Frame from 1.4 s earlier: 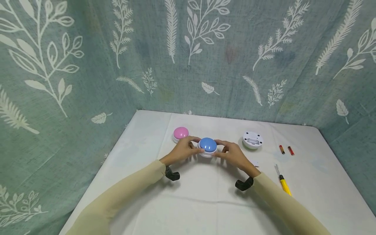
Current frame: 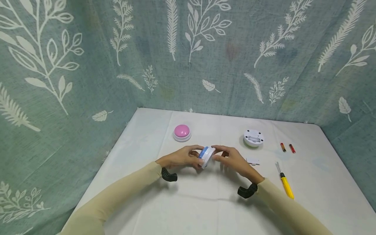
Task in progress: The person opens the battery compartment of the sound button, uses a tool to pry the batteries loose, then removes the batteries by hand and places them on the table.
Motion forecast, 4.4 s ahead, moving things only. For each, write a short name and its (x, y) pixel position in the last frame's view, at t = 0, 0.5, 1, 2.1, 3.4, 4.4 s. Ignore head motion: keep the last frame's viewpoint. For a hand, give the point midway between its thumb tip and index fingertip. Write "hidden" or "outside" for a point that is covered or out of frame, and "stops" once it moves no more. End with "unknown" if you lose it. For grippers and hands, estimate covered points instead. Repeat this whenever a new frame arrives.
blue sound button: (206, 157) (205, 157) (205, 158) (204, 163) (202, 163) (200, 163)
white battery cover: hidden (205, 160) (204, 161) (203, 166) (202, 166) (200, 166)
left hand: (197, 155) (196, 157) (196, 158) (194, 162) stops
right hand: (204, 152) (200, 155) (201, 157) (200, 163) (196, 167) (196, 168)

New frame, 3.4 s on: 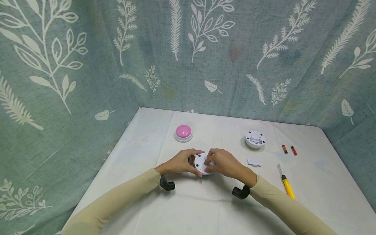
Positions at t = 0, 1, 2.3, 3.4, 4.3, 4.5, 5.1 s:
white battery cover: (203, 167) (201, 166) (204, 164) (210, 163) (241, 165) (245, 167) (255, 170)
right hand: (198, 168) (197, 168) (197, 167) (206, 163) (231, 166) (235, 168) (246, 172)

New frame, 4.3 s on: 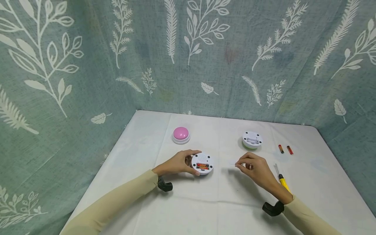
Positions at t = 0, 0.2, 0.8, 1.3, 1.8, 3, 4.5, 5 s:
white battery cover: (239, 165) (242, 167) (253, 170) (252, 172) stops
right hand: (229, 166) (233, 168) (243, 172) (247, 176) (247, 177) (265, 178) (278, 182) (272, 176)

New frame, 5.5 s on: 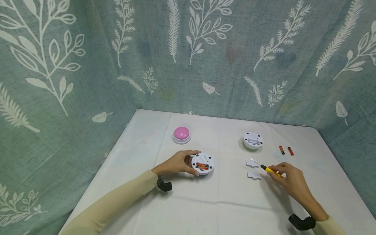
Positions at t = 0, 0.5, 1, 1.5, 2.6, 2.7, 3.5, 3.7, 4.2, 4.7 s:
yellow-handled screwdriver: (269, 170) (258, 168) (246, 167) (233, 168) (223, 162) (224, 162) (225, 164) (225, 165) (224, 166) (227, 162)
right hand: (260, 171) (250, 169) (239, 168) (226, 169) (217, 163) (217, 163) (217, 164) (218, 165) (218, 166) (221, 162)

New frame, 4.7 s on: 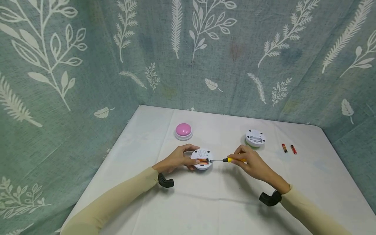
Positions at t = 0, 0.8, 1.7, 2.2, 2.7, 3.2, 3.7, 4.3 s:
yellow-handled screwdriver: (229, 160) (224, 159) (227, 161) (227, 163) (226, 164) (230, 165) (251, 164) (274, 169)
right hand: (223, 160) (217, 159) (220, 160) (220, 163) (219, 164) (224, 165) (243, 164) (267, 170)

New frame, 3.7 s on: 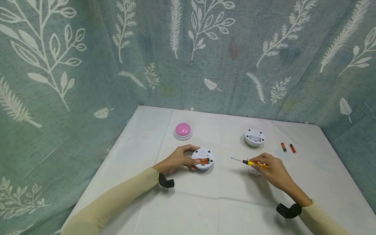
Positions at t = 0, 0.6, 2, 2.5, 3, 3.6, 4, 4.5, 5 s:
yellow-handled screwdriver: (250, 163) (273, 167) (285, 181) stops
right hand: (243, 163) (266, 169) (279, 182) (277, 175) (254, 162) (222, 160) (207, 159) (201, 160) (202, 161)

